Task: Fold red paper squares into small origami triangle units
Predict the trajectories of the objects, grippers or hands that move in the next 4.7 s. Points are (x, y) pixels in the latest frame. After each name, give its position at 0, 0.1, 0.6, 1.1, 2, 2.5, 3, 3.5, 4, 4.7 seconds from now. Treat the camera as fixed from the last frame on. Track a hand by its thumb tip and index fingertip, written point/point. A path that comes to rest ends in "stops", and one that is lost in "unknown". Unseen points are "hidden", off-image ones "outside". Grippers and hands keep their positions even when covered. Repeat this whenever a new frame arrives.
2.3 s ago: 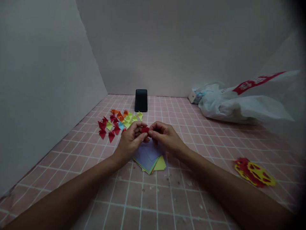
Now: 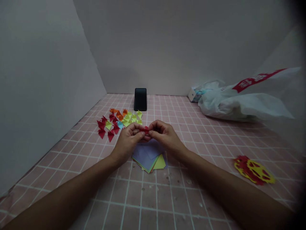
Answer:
right hand: (148, 133)/(149, 131) (148, 133)/(149, 131) (148, 132)/(150, 132) (149, 131)/(151, 133) (148, 132)/(150, 134) (148, 131)/(152, 135) (147, 131)/(152, 136) (148, 131)/(152, 135) (149, 130)/(152, 134) (148, 132)/(148, 133)

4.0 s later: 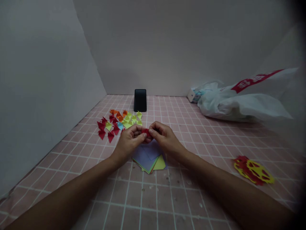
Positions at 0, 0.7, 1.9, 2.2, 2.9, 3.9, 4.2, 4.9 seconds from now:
left hand: (150, 135)/(147, 132) (149, 134)/(146, 131) (144, 128)/(139, 124) (144, 129)/(140, 123) (146, 131)/(141, 125) stops

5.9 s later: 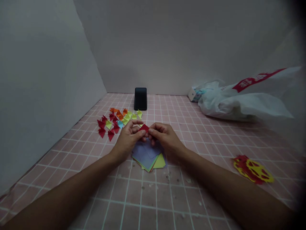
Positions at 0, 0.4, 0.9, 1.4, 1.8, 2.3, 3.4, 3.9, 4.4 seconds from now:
left hand: (148, 131)/(143, 125) (149, 132)/(145, 136) (148, 132)/(142, 136) (143, 129)/(144, 127) (141, 127)/(141, 127) (147, 129)/(145, 130) (148, 133)/(146, 133) (146, 131)/(144, 132) (144, 130)/(143, 129)

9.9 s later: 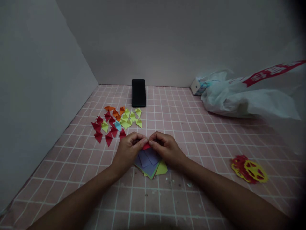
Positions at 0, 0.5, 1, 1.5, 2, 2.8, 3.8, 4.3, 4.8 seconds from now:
red folded origami paper: (147, 146) (147, 145) (147, 146) (147, 147) (148, 144) (148, 137) (150, 139) stops
right hand: (149, 142)/(151, 146) (150, 141)/(151, 146) (149, 142)/(151, 146) (149, 142)/(152, 147) (151, 139)/(152, 144) (152, 139)/(151, 142) (151, 142)/(155, 142) (150, 142)/(154, 133) (150, 143)/(154, 135)

